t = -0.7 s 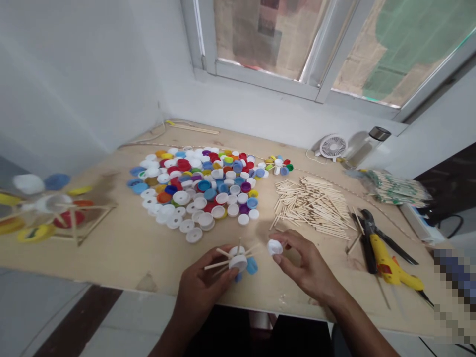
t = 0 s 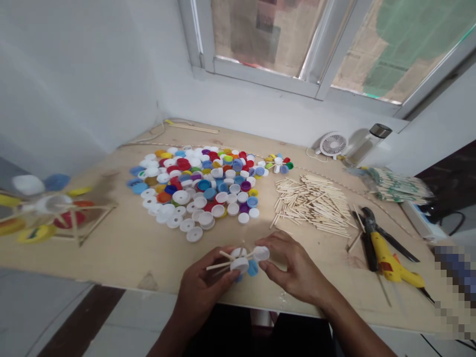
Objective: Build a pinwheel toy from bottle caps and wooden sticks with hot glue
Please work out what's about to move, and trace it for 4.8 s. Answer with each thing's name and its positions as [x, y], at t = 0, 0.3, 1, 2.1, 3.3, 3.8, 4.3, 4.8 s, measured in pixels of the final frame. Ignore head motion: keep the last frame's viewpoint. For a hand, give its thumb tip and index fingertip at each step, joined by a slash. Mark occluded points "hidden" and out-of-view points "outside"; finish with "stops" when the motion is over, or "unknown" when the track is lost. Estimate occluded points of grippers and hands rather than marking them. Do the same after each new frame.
white pinwheel hub with stick spokes: [239, 261] [239, 261] [250, 277] [227, 269] stops
white bottle cap: [261, 253] [261, 254] hidden [251, 275] stops
purple bottle cap: [245, 208] [245, 208] [245, 208] [242, 207] [239, 234] stops
left hand: [241, 268]/[236, 255] [241, 269]/[236, 257] [246, 287]/[244, 256] [225, 282]/[226, 262] [223, 281]/[223, 262] [222, 279]/[221, 259] [222, 281]/[223, 261] [225, 281]/[224, 262]
right hand: [262, 264]/[253, 251] [261, 265]/[253, 254] [252, 294]/[253, 274] [247, 211]/[245, 211] [253, 226]/[244, 223] [244, 205]/[247, 199] [245, 205]/[245, 198] [263, 228]/[255, 220]

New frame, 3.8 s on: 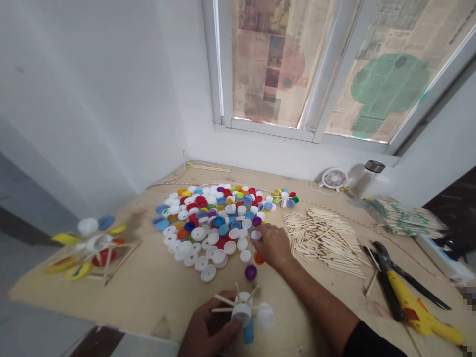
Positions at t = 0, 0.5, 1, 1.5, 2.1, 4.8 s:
yellow hot glue gun: [410, 304] [410, 304] [410, 304] [410, 304] [410, 304] [372, 346]
white pinwheel hub with stick spokes: [242, 309] [243, 310] [242, 309] [243, 310] [240, 311] [245, 294]
white bottle cap: [266, 315] [266, 316] [266, 317] [267, 317] [264, 316] [265, 284]
blue bottle cap with dark print: hidden hidden hidden [257, 237] [268, 254] [270, 263]
white bottle cap: hidden hidden [272, 259] hidden hidden [272, 245]
left hand: [240, 320]/[236, 299] [241, 321]/[238, 302] [243, 321]/[240, 302] [244, 322]/[239, 301] [241, 321]/[236, 302] [250, 304]/[239, 287]
right hand: [256, 241]/[258, 234] [256, 241]/[256, 234] [274, 264]/[267, 256] [256, 241]/[261, 237] [268, 260]/[268, 254] [355, 341]/[348, 325]

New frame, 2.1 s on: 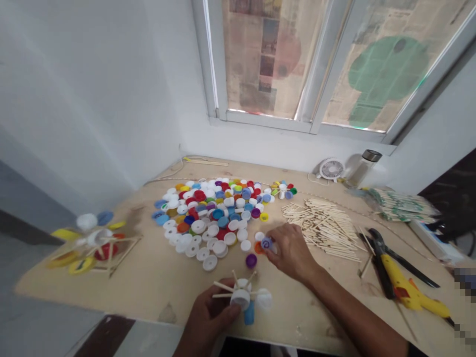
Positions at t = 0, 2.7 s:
yellow hot glue gun: [402, 285] [364, 319]
white pinwheel hub with stick spokes: [240, 295] [245, 279]
white bottle cap: [263, 298] [264, 270]
left hand: [241, 304]/[237, 288] [250, 288]/[239, 274]
right hand: [267, 248]/[267, 243] [348, 317]/[342, 304]

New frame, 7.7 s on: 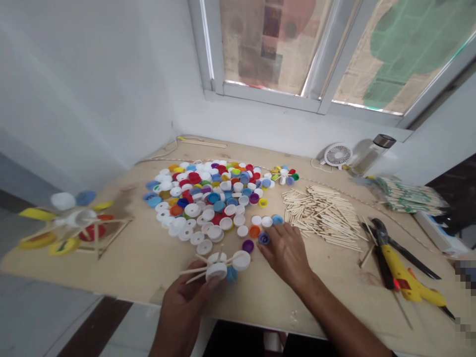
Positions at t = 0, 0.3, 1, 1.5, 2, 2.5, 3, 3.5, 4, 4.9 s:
white pinwheel hub with stick spokes: [216, 267] [227, 268] [233, 268] [240, 272] [241, 273] [241, 273] [241, 273] [241, 273] [243, 274] [251, 296]
white bottle cap: [241, 260] [251, 262] [256, 262] [263, 271] [262, 275] [261, 279] [259, 282] [259, 284] [261, 287] [257, 323]
blue bottle cap with dark print: [264, 238] [271, 238] [266, 246] [275, 259] [266, 266] [264, 268] [263, 270] [264, 269] [265, 274] [225, 297]
left hand: [219, 274]/[208, 263] [226, 278]/[217, 265] [236, 276]/[226, 263] [244, 280]/[235, 263] [245, 282]/[237, 265] [245, 282]/[239, 267] [242, 279]/[241, 268] [245, 279]/[242, 270] [246, 281]/[243, 270] [243, 313]/[240, 281]
right hand: [264, 244]/[264, 234] [273, 244]/[271, 243] [267, 253]/[267, 248] [278, 265]/[269, 250] [267, 270]/[259, 260] [265, 273]/[258, 269] [264, 275]/[257, 267] [263, 275]/[257, 267] [274, 265]/[268, 252] [257, 307]/[258, 283]

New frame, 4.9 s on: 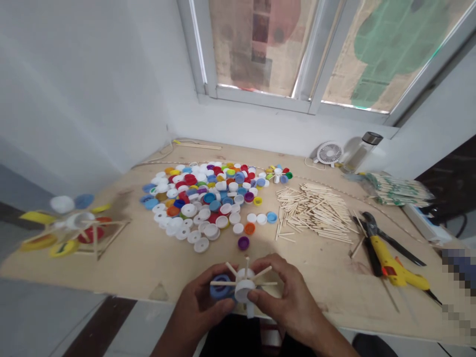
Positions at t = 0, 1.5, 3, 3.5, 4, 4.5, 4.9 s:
yellow hot glue gun: [390, 265] [390, 265] [388, 261] [354, 276] [289, 305] [286, 302] [285, 300]
white pinwheel hub with stick spokes: [245, 286] [217, 264] [232, 258] [233, 260] [233, 265] stops
white bottle cap: [250, 309] [220, 285] [237, 277] [237, 276] [238, 278] hidden hidden
orange bottle cap: [249, 228] [247, 229] [268, 257] stops
blue bottle cap with dark print: [220, 288] [193, 266] [210, 264] [210, 266] [210, 272] stops
left hand: [237, 299]/[235, 273] [216, 273]/[213, 266] [235, 268]/[225, 261] [232, 267]/[223, 256] [235, 271]/[226, 260] [237, 272]/[229, 259] [238, 273]/[229, 261]
right hand: [250, 295]/[251, 274] [250, 233]/[249, 230] [399, 278]/[389, 257] unknown

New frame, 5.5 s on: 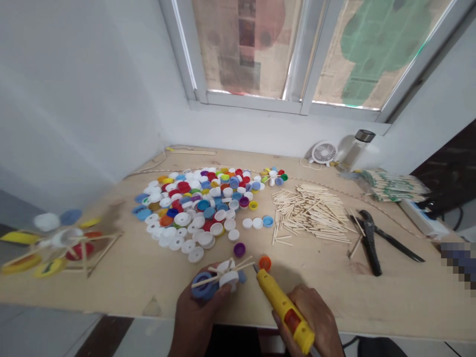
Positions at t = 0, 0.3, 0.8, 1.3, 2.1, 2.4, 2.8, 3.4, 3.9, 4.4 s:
yellow hot glue gun: [285, 309] [284, 309] [370, 279] [390, 262] [383, 265] stops
white pinwheel hub with stick spokes: [228, 275] [225, 275] [224, 275] [214, 269] [219, 270] [219, 270] [228, 274] [232, 276] stops
orange bottle cap: [265, 263] [265, 263] [265, 263] [265, 263] [265, 263] [264, 262] [263, 265] [256, 270] stops
blue bottle cap with dark print: [203, 287] [201, 286] [201, 285] [192, 278] [193, 279] [194, 279] [205, 281] stops
left hand: [231, 279]/[222, 267] [228, 280]/[219, 269] [231, 279]/[223, 278] [218, 273]/[213, 272] [216, 276]/[207, 268] [218, 276]/[211, 268] [231, 280]/[223, 270] [233, 282]/[224, 272] stops
right hand: [283, 312]/[288, 321] [282, 313]/[288, 320] [372, 282]/[360, 267] [398, 270]/[382, 253] [279, 274]/[273, 257] [265, 268]/[260, 256] [262, 276]/[256, 259] [252, 281]/[246, 265] [250, 280]/[248, 267] [249, 280]/[251, 270]

